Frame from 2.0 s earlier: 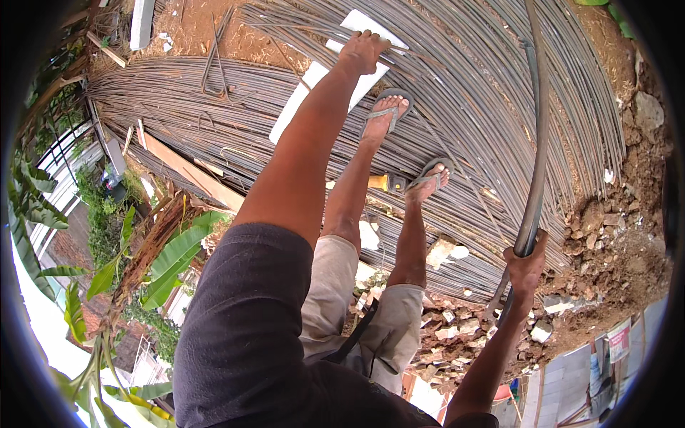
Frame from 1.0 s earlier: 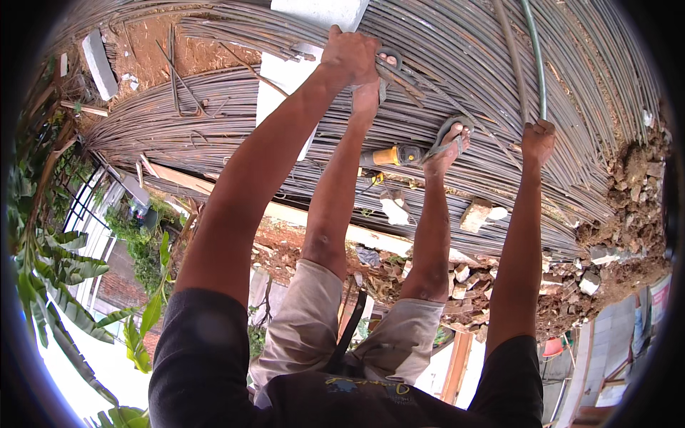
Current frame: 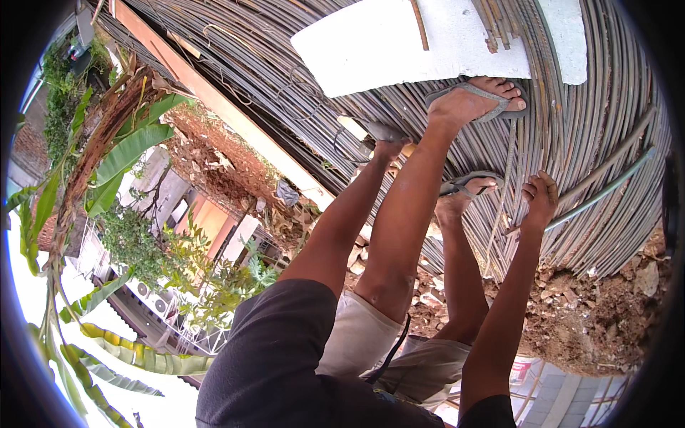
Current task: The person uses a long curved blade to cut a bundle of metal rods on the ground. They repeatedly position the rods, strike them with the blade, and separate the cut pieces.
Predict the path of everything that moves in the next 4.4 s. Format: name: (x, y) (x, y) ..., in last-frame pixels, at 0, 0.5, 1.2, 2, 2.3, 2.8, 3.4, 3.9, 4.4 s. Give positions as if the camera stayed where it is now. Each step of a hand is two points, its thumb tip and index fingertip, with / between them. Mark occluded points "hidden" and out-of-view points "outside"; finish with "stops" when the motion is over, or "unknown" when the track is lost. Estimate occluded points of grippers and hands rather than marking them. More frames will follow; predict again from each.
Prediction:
green metal bending bar: (601, 193) (601, 193) (601, 193) (601, 193) (601, 193) (601, 193) (595, 200) (579, 204) (583, 196)
yellow and grey angle grinder: (394, 139) (392, 168) (273, 242) (302, 178) (303, 184) stops
bundle of short cut rebar rods: (492, 21) (492, 21) (492, 21) (492, 21) (492, 21) outside outside outside outside
left hand: (416, 142)/(393, 147) (391, 159)/(366, 156) (280, 232)/(269, 238) (307, 177)/(297, 178) (356, 157)/(355, 153) (502, 48)/(529, 34) (441, 53)/(455, 39) (555, 111)/(565, 105) (518, 122)/(521, 119)
right hand: (536, 188)/(534, 181) (556, 197)/(562, 185) (532, 285)/(533, 287) (493, 263)/(496, 260) (499, 273)/(500, 270) (532, 233)/(533, 230) (551, 208)/(566, 215) (555, 209)/(562, 213) (548, 207)/(556, 208)

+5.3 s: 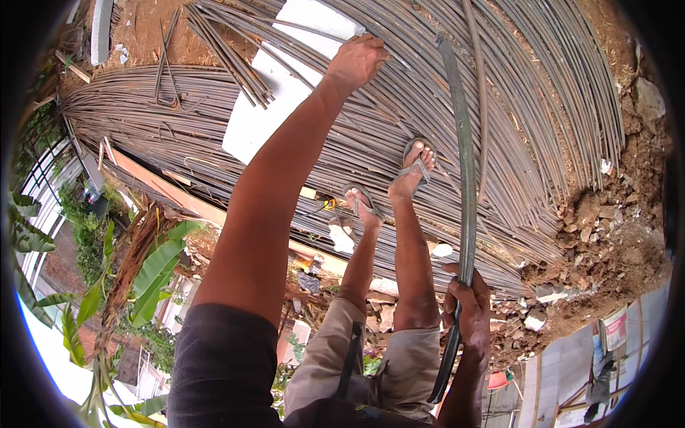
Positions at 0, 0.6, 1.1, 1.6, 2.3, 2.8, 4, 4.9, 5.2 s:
green metal bending bar: (468, 203) (410, 250) (331, 317) outside (373, 193) (362, 178) (498, 220) (566, 347) (557, 345)
rusty brown bending bar: (482, 96) (482, 96) (482, 96) (482, 96) (482, 96) (482, 96) (474, 96) (539, 226) (538, 208)
left hand: (370, 61)/(380, 54) (365, 133)/(378, 112) (337, 375)/(339, 380) (309, 404)/(276, 408) outside outside (454, 367)/(460, 393) (465, 393)/(455, 412) (455, 411)/outside
right hand: (456, 280)/(448, 265) (386, 286)/(383, 265) (296, 246)/(297, 228) (455, 161)/(435, 164) (388, 108)/(383, 111) (411, 87)/(409, 84) (477, 143)/(472, 137) (570, 263)/(562, 271) (569, 244)/(562, 253)

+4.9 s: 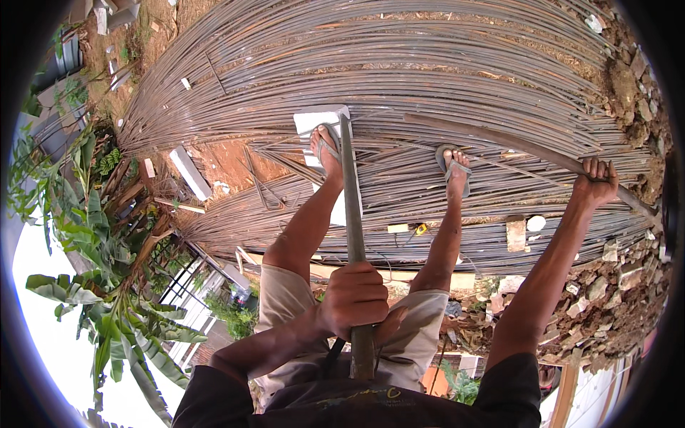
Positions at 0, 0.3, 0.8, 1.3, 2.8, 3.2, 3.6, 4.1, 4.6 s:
green metal bending bar: (355, 235) (345, 236) (335, 236) (345, 218) (347, 215) (364, 225) (367, 219) (358, 224) (376, 237)
rusty brown bending bar: (541, 152) (529, 136) (508, 114) (471, 108) (473, 106) (468, 116) (482, 144) (462, 156) (509, 154)
left hand: (395, 306)/(372, 312) (373, 312)/(353, 318) (365, 320)/(347, 323) (384, 325)/(352, 326) (379, 334)/(370, 323) (394, 331)/(388, 327) (422, 325)/(407, 313) (412, 332)/(403, 326) (438, 349)/(438, 345)
right hand: (612, 162)/(607, 178) (599, 142)/(597, 158) (583, 112)/(578, 115) (541, 99)/(536, 100) (556, 100)/(551, 98) (568, 110)/(565, 113) (586, 159)/(583, 169) (615, 231)/(611, 201) (657, 238)/(639, 198)

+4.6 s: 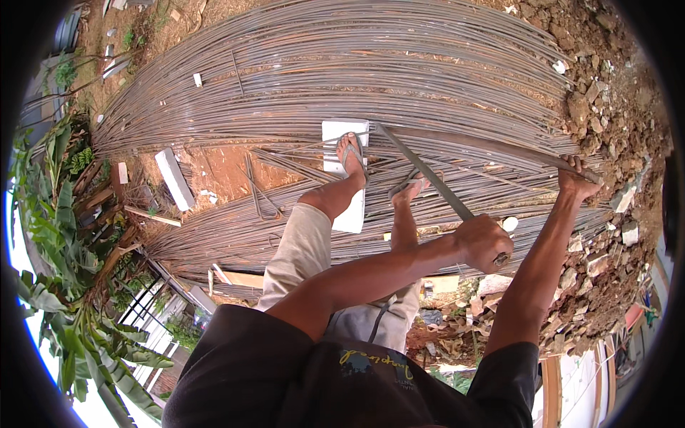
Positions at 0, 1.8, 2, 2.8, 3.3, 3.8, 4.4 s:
green metal bending bar: (444, 190) (410, 219) (410, 219) (412, 194) (415, 171) (416, 160) (409, 163)
rusty brown bending bar: (503, 148) (462, 277) (454, 277) (485, 266) (409, 191) (372, 178) (382, 188)
left hand: (498, 258)/(498, 255) (471, 257)/(465, 258) (475, 249)/(467, 252) (477, 255)/(471, 246) (489, 247)/(493, 237) (495, 234)/(500, 225) (473, 236)/(480, 221)
right hand: (601, 183)/(583, 162) (503, 302)/(482, 313) (497, 304)/(476, 315) (507, 277)/(490, 248) (478, 262)/(458, 258) (426, 253)/(405, 251) (428, 247)/(415, 245)

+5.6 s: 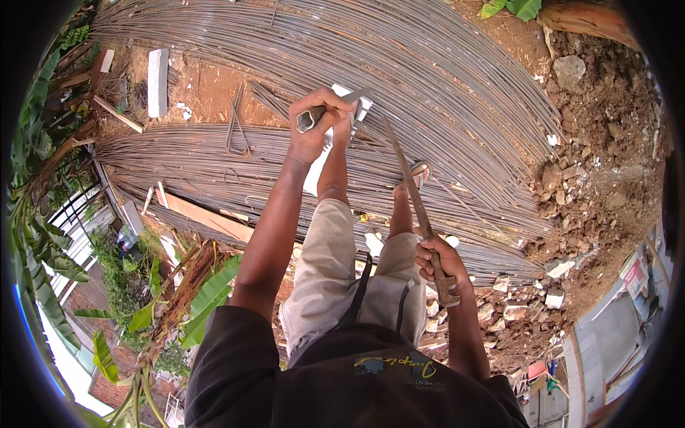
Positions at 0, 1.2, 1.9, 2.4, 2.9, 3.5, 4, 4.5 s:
green metal bending bar: (334, 107) (361, 131) (364, 133) (424, 153) (419, 158) (399, 162) (391, 169) (329, 96)
rusty brown bending bar: (420, 209) (410, 214) (410, 216) (407, 218) (390, 215) (345, 152) (317, 158) (355, 207)
left hand: (339, 115)/(349, 108) (355, 161)/(349, 159) (370, 171)/(365, 168) (468, 200)/(459, 196) (449, 223)/(444, 214) (410, 243)/(421, 241) (394, 246)/(399, 241) (242, 100)/(256, 118)
right hand: (427, 241)/(415, 231) (411, 252)/(408, 251) (411, 255)/(409, 253) (411, 241)/(404, 244) (382, 235)/(385, 241) (293, 184)/(293, 192) (252, 188)/(254, 195) (328, 229)/(336, 242)

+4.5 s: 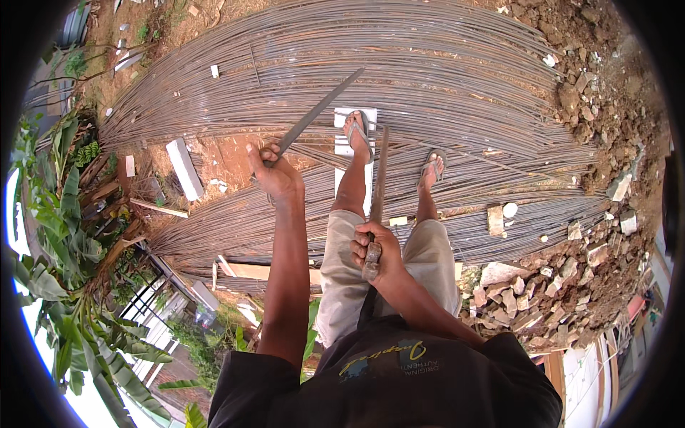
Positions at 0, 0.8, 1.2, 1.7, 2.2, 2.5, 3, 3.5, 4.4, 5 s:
green metal bending bar: (312, 112) (291, 297) (389, 284) (461, 206) (454, 156) (457, 149) (455, 155) (473, 172) (505, 179) (504, 189)
rusty brown bending bar: (378, 198) (401, 238) (437, 220) (463, 195) (454, 162) (454, 157) (450, 160) (487, 177) (522, 197) (525, 205)
short rebar rod with hooked end: hidden hidden hidden (360, 142) (371, 136) (367, 135) (291, 150) (292, 189) stops
left hand: (244, 146)/(261, 155) (259, 314)/(279, 320) (422, 354)/(406, 353) (383, 163)/(381, 161) (362, 139)/(355, 137) (358, 139)/(353, 140) (289, 155)/(307, 157) (331, 187)/(330, 188) (397, 149)/(396, 141) (387, 131)/(382, 124)
right hand: (362, 227)/(372, 237) (404, 279)/(406, 278) (431, 228)/(409, 204) (476, 211)/(456, 208) (480, 195)/(473, 197) (480, 186)/(474, 189) (477, 181)/(468, 180) (453, 165)/(448, 161) (416, 156)/(426, 147) (415, 160)/(428, 150)

